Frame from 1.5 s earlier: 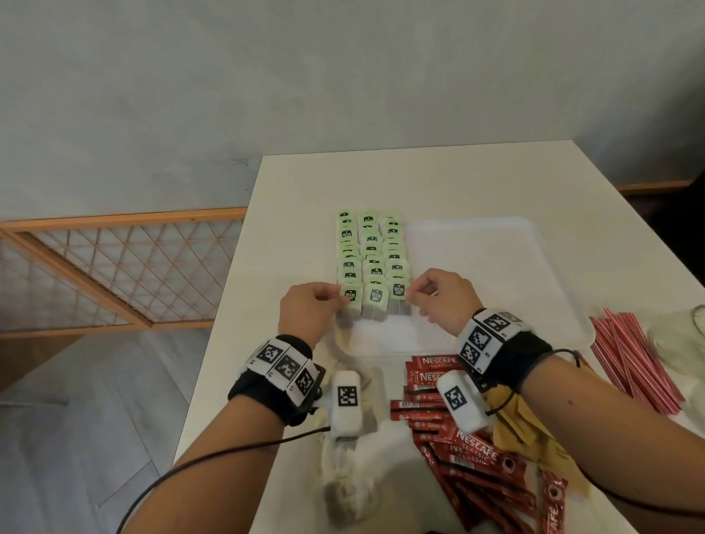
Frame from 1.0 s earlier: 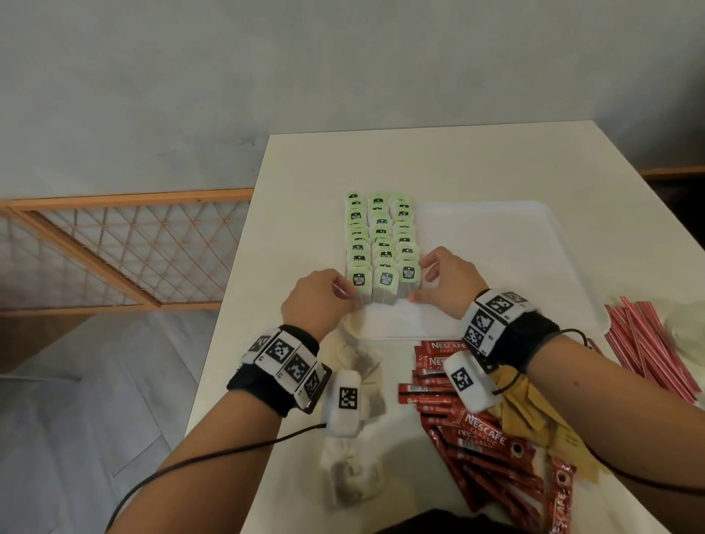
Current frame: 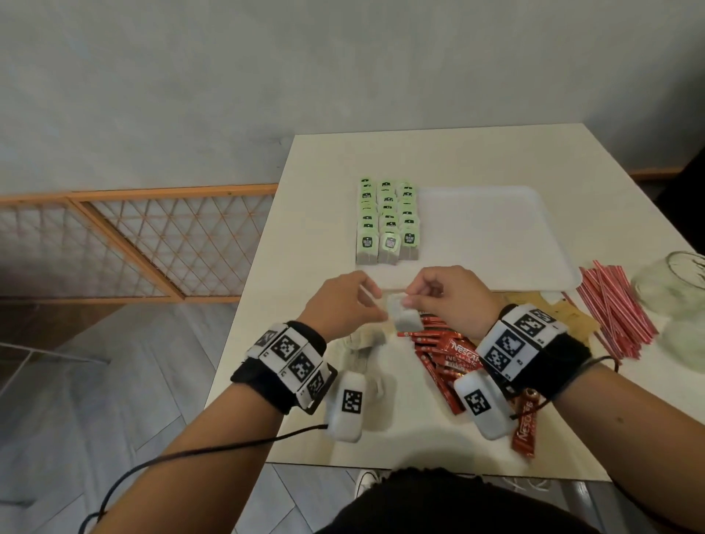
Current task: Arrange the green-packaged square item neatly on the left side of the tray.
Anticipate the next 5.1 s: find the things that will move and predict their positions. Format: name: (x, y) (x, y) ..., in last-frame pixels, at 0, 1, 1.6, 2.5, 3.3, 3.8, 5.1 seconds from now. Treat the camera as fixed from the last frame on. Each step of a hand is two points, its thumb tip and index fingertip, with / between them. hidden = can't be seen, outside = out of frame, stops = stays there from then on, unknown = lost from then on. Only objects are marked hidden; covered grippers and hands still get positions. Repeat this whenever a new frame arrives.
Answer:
bunch of green-tagged tea bags: (403, 313) (420, 323) (406, 330) (431, 316) (423, 275) (424, 255) (427, 244)
left hand: (390, 316)/(377, 299) (353, 353)/(366, 307) (388, 321)/(384, 296) (359, 368)/(362, 351) (403, 266)/(418, 279) (417, 254)/(425, 264) (426, 253)/(428, 266)
right hand: (401, 302)/(407, 300) (417, 308)/(414, 298) (405, 313)/(405, 311) (430, 299)/(429, 298) (421, 273)/(418, 269) (422, 257)/(422, 235) (430, 243)/(435, 249)

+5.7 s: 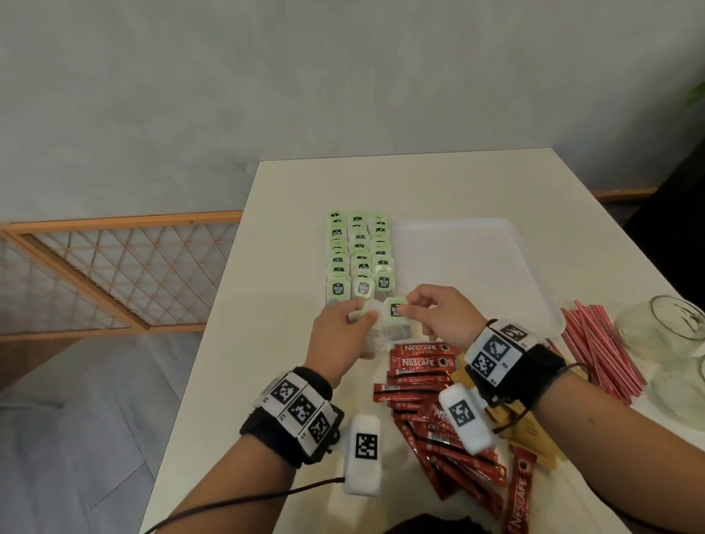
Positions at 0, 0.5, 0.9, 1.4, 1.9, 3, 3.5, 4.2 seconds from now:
bunch of green-tagged tea bags: (372, 327) (328, 311) (357, 312) (363, 332) (363, 324) (333, 315) (336, 318) hidden
green-tagged tea bag: (397, 317) (383, 298) stops
green-tagged tea bag: hidden hidden hidden (390, 302) (374, 300) (360, 300) stops
left hand: (373, 312)/(379, 312) (323, 298)/(329, 299) (354, 301)/(355, 300) (373, 315)/(376, 312) (371, 292)/(372, 302) (330, 307)/(339, 296) (339, 311)/(345, 302) (343, 380)/(325, 371)
right hand: (397, 305)/(404, 309) (392, 288)/(397, 292) (376, 283)/(380, 275) (395, 298)/(401, 302) (377, 304)/(369, 303) (356, 283)/(353, 281) (360, 318)/(359, 306) (363, 348)/(361, 345)

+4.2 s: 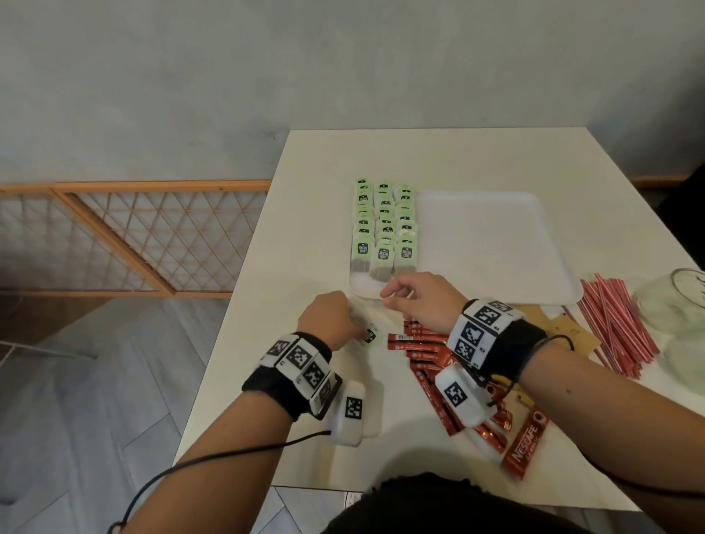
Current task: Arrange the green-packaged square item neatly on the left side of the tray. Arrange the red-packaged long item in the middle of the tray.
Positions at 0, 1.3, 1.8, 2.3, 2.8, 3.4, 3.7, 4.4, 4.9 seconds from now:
bunch of green-tagged tea bags: hidden (326, 265) (361, 260) (407, 275) (398, 271) (364, 259) (394, 246) hidden hidden
green-tagged tea bag: (367, 333) (362, 262) stops
green-tagged tea bag: hidden hidden (386, 256) (424, 269) (414, 266) (406, 267) stops
left hand: (364, 329)/(347, 320) (331, 257)/(331, 255) (377, 274)/(362, 248) (429, 285)/(418, 251) (424, 274)/(405, 273) (367, 246)/(375, 250) (397, 243)/(389, 233) (385, 265)/(385, 276) (377, 275)/(385, 265)
right hand: (384, 299)/(382, 297) (366, 253)/(372, 255) (386, 245)/(393, 253) (421, 249)/(430, 262) (416, 261)/(419, 263) (407, 258)/(415, 251) (394, 244)/(401, 247) (414, 271)/(415, 270) (410, 283)/(425, 276)

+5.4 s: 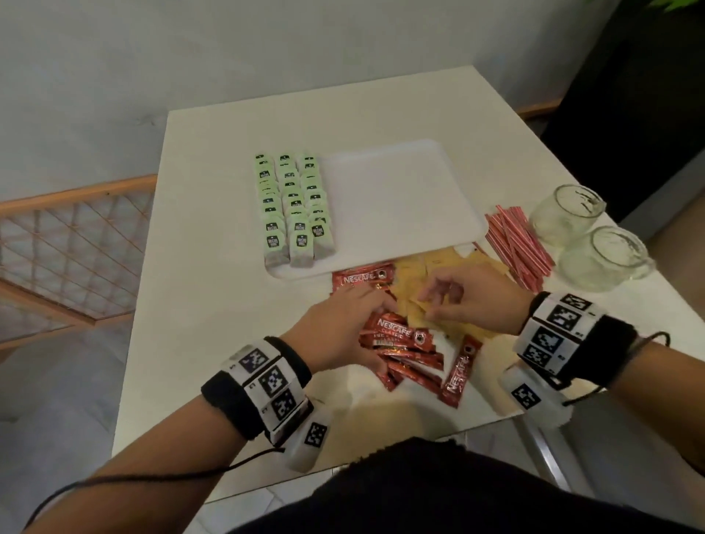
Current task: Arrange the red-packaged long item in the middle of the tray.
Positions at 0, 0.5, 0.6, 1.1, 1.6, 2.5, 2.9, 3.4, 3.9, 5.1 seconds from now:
red Nescafe stick: (459, 371) (446, 359) (441, 352) (430, 335) (412, 334) stops
bunch of red Nescafe sticks: (399, 336) (409, 337) (410, 331) (400, 308) (390, 267) (362, 216) (333, 184) (277, 136) (258, 140) (305, 154)
red Nescafe stick: hidden hidden hidden hidden hidden (395, 246) (356, 212) (343, 157) (340, 166) (338, 157)
red Nescafe stick: hidden hidden hidden hidden (407, 303) (380, 314) stops
left hand: (390, 370)/(396, 310) (419, 370)/(401, 317) (416, 356)/(394, 312) (390, 311)/(396, 290) (395, 279)/(386, 288) (379, 225)/(379, 246) (344, 192)/(341, 207) (292, 143)/(294, 163) (270, 139)/(277, 162) (323, 166)/(319, 180)
right hand: (427, 317)/(422, 303) (458, 368)/(447, 348) (452, 361)/(450, 343) (449, 340)/(453, 329) (423, 311)/(432, 301) (409, 241)/(401, 240) (360, 205)/(368, 208) (364, 149)/(366, 156) (353, 157)/(363, 167) (343, 165)/(345, 169)

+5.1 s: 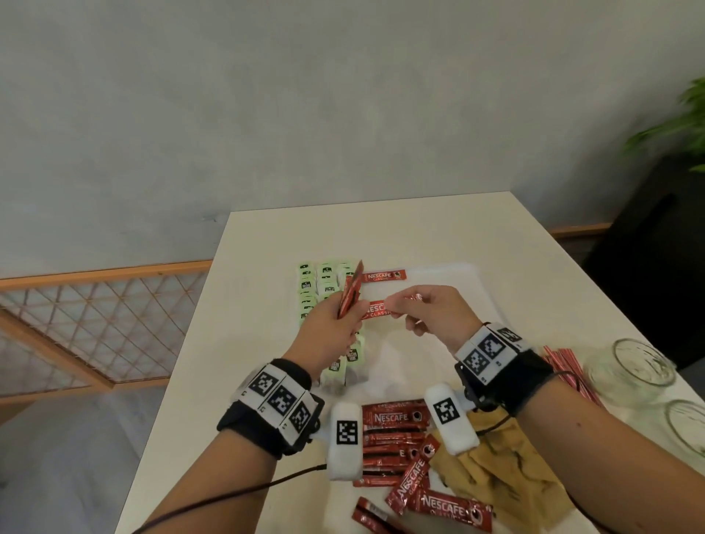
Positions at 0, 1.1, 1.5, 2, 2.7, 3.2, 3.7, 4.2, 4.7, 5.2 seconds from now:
bunch of red Nescafe sticks: (351, 290) (331, 275) (329, 281) (360, 306) (350, 300) (353, 301) (321, 286) (324, 290) (360, 302) hidden
red Nescafe stick: (380, 308) (387, 288) (379, 284) stops
red Nescafe stick: hidden hidden hidden hidden (392, 302) (382, 309) (396, 302) (382, 291) stops
red Nescafe stick: hidden hidden hidden hidden hidden hidden hidden hidden (381, 309) (391, 326)
left hand: (367, 301)/(361, 314) (343, 283)/(346, 295) (341, 290)/(343, 302) (380, 318)/(375, 340) (378, 304)/(365, 320) (374, 306)/(364, 320) (329, 285)/(339, 286) (335, 289)/(337, 297) (379, 311)/(367, 327) (391, 326)/(352, 334)
right hand: (387, 301)/(388, 303) (401, 283)/(415, 277) (388, 280)/(396, 278) (385, 279)/(381, 285) (403, 300)/(409, 303) (396, 306)/(401, 310) (413, 294)/(416, 297) (398, 286)/(410, 282) (395, 280)/(387, 296) (402, 319)/(397, 312)

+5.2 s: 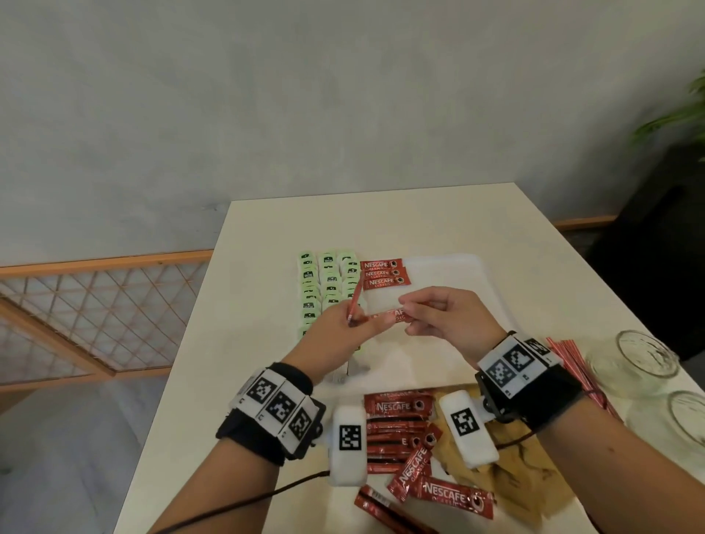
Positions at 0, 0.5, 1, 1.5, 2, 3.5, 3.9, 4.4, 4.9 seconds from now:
red Nescafe stick: (394, 316) (393, 317) (394, 299) (390, 296) (388, 289) stops
red Nescafe stick: (356, 297) (363, 304) (350, 285) (312, 268) (348, 280) (390, 298) (392, 299) (386, 290) (391, 307)
left hand: (395, 315)/(356, 323) (383, 314)/(385, 323) (371, 289)/(364, 294) (319, 285)/(325, 292) (346, 292)/(356, 308) (341, 293)/(345, 294) (340, 294)/(342, 296) (337, 285)/(340, 288) (393, 434)/(389, 431)
right hand: (406, 309)/(401, 302) (384, 326)/(386, 320) (415, 292)/(408, 295) (403, 291)/(419, 283) (397, 275)/(418, 275) (413, 295)/(415, 298) (406, 298)/(419, 296) (399, 281)/(419, 287) (427, 434)/(422, 419)

